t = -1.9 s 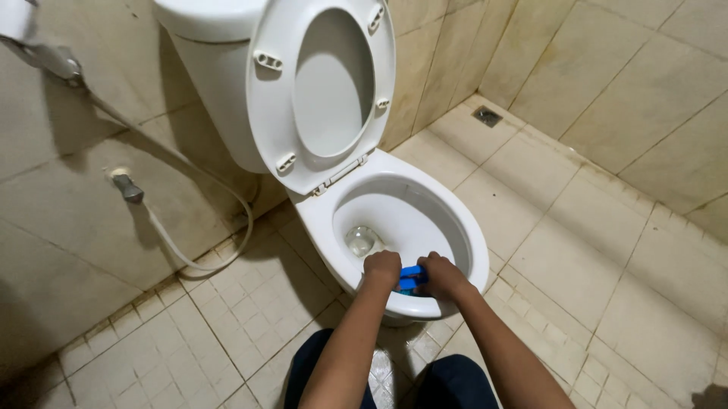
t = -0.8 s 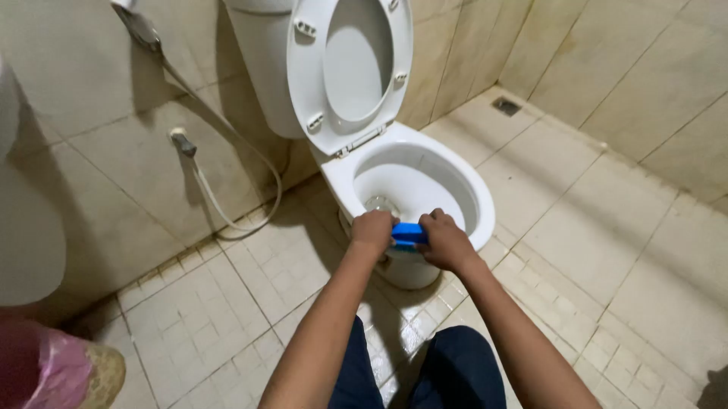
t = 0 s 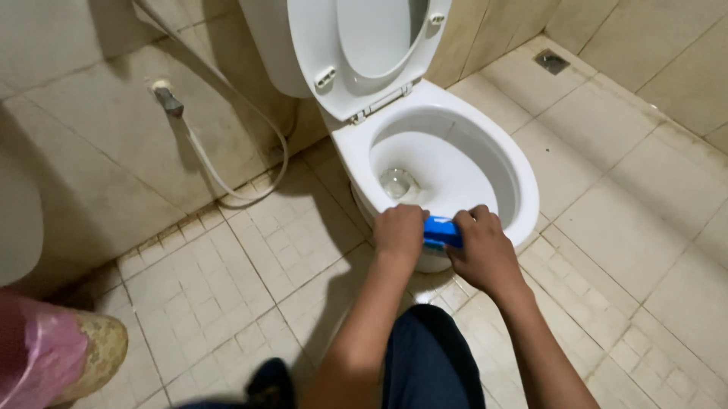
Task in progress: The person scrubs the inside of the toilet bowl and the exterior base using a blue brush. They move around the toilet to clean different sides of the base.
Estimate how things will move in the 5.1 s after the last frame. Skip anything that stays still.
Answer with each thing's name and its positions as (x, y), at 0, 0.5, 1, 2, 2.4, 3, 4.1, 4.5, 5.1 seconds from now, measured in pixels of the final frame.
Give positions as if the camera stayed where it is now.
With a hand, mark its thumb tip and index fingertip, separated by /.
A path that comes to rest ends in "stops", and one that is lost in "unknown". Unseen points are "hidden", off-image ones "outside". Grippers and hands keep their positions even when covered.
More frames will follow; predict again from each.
blue scrub brush: (441, 232) (435, 215) (446, 199) (442, 218) (435, 217) (397, 200) (353, 211) (367, 219) (373, 222)
left hand: (427, 211)/(418, 220) (415, 224)/(426, 200) (425, 203)/(441, 187) (413, 224)/(429, 215) (409, 218)/(424, 208) (375, 201)/(385, 194) (331, 202)/(343, 198) (347, 215)/(358, 209) (352, 217)/(363, 210)
right hand: (447, 249)/(457, 226) (443, 231)/(454, 208) (446, 219)/(465, 201) (445, 246)/(446, 237) (434, 240)/(441, 230) (383, 220)/(399, 213) (336, 231)/(348, 226) (356, 240)/(369, 233) (354, 238)/(368, 239)

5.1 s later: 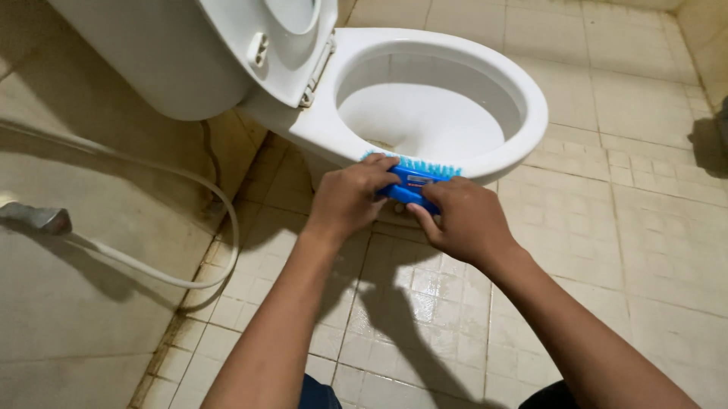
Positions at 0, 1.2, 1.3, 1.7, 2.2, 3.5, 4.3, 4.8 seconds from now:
blue scrub brush: (413, 182) (346, 162) (349, 161) (335, 150) (327, 145) (328, 150) (370, 171) (383, 176)
left hand: (383, 196)/(394, 178) (324, 179)/(331, 160) (324, 179)/(331, 157) (317, 169)/(320, 145) (308, 164)/(310, 139) (305, 168)/(309, 149) (343, 186)/(348, 167) (353, 190)/(360, 172)
right hand: (409, 210)/(419, 203) (377, 181)/(362, 168) (377, 176)/(363, 163) (362, 166)/(352, 152) (353, 158)/(344, 150) (352, 166)/(341, 159) (400, 195)/(391, 182) (413, 201)/(405, 189)

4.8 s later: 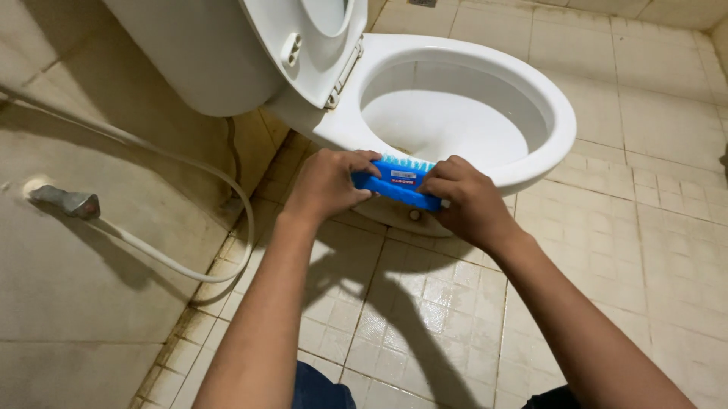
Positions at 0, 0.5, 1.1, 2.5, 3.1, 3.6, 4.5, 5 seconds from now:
blue scrub brush: (400, 181) (427, 186) (463, 189) (508, 195) (519, 190) (522, 190) (523, 204) (510, 206)
left hand: (370, 194)/(378, 175) (395, 200)/(402, 180) (428, 203)/(435, 184) (478, 219)/(479, 205) (489, 214)/(495, 198) (494, 211)/(497, 198) (513, 212)/(514, 211) (494, 213)/(498, 212)
right hand: (429, 208)/(422, 195) (452, 208)/(448, 201) (480, 210)/(486, 201) (534, 214)/(541, 205) (546, 208)/(553, 201) (550, 209)/(556, 200) (541, 226)/(541, 216) (525, 231)/(527, 223)

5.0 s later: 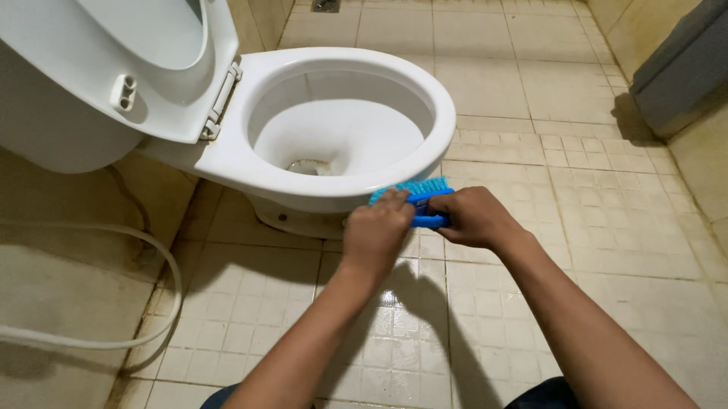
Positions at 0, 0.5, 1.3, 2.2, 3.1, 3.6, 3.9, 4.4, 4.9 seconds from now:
blue scrub brush: (415, 203) (387, 220) (378, 216) (353, 225) (339, 223) (327, 220) (320, 216) (317, 214) (310, 214)
left hand: (400, 214)/(403, 212) (375, 249)/(370, 234) (360, 249)/(360, 231) (330, 245)/(339, 237) (316, 238)/(322, 235) (303, 235)/(308, 233) (300, 236)/(303, 229) (294, 230)/(303, 222) (290, 232)/(296, 219)
right hand: (436, 223)/(437, 215) (411, 234)/(409, 229) (387, 232)/(389, 227) (384, 242)/(379, 240) (365, 242)/(356, 240) (353, 240)/(345, 238) (346, 238)/(335, 235) (341, 237)/(329, 230) (336, 237)/(323, 231)

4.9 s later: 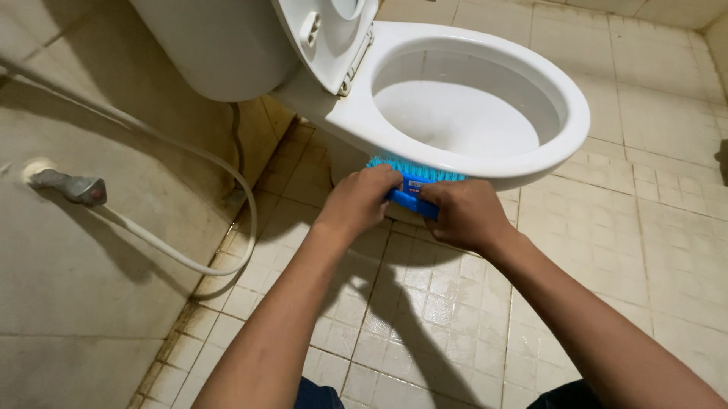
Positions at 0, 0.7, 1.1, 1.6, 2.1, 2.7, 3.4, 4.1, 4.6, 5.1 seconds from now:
blue scrub brush: (413, 185) (417, 182) (414, 183) (419, 186) (425, 192) (445, 205) (466, 214) (479, 207) (478, 208) (471, 206)
left hand: (387, 199)/(398, 187) (387, 197)/(395, 186) (386, 198)/(395, 186) (389, 199)/(400, 189) (396, 211)/(405, 197) (419, 223)/(424, 213) (442, 231)/(444, 223) (461, 224)/(457, 221) (458, 227)/(455, 217) (449, 224)/(449, 214)
right hand: (435, 213)/(424, 204) (430, 211)/(428, 202) (424, 212)/(432, 203) (437, 213)/(430, 206) (444, 219)/(434, 211) (466, 226)/(459, 223) (492, 233)/(489, 231) (503, 228)/(497, 225) (498, 230)/(495, 227) (492, 231)/(489, 224)

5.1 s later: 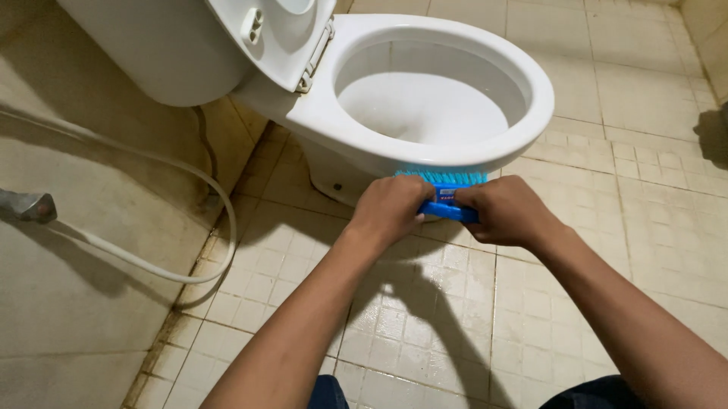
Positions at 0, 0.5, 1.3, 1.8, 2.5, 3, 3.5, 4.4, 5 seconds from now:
blue scrub brush: (444, 195) (427, 194) (396, 178) (380, 177) (368, 172) (364, 173) (349, 159) (337, 142) (322, 135)
left hand: (423, 215)/(421, 204) (404, 209)/(407, 203) (369, 192)/(379, 186) (349, 188)/(364, 180) (344, 193)/(349, 178) (344, 194)/(346, 183) (335, 186)/(333, 173) (323, 164)/(316, 133) (311, 156)/(304, 119)
right hand: (467, 218)/(463, 212) (448, 218)/(442, 213) (411, 206)/(409, 202) (394, 204)/(391, 201) (381, 209)/(373, 185) (375, 200)/(357, 179) (370, 186)/(346, 168) (346, 158)/(338, 132) (332, 153)/(324, 126)

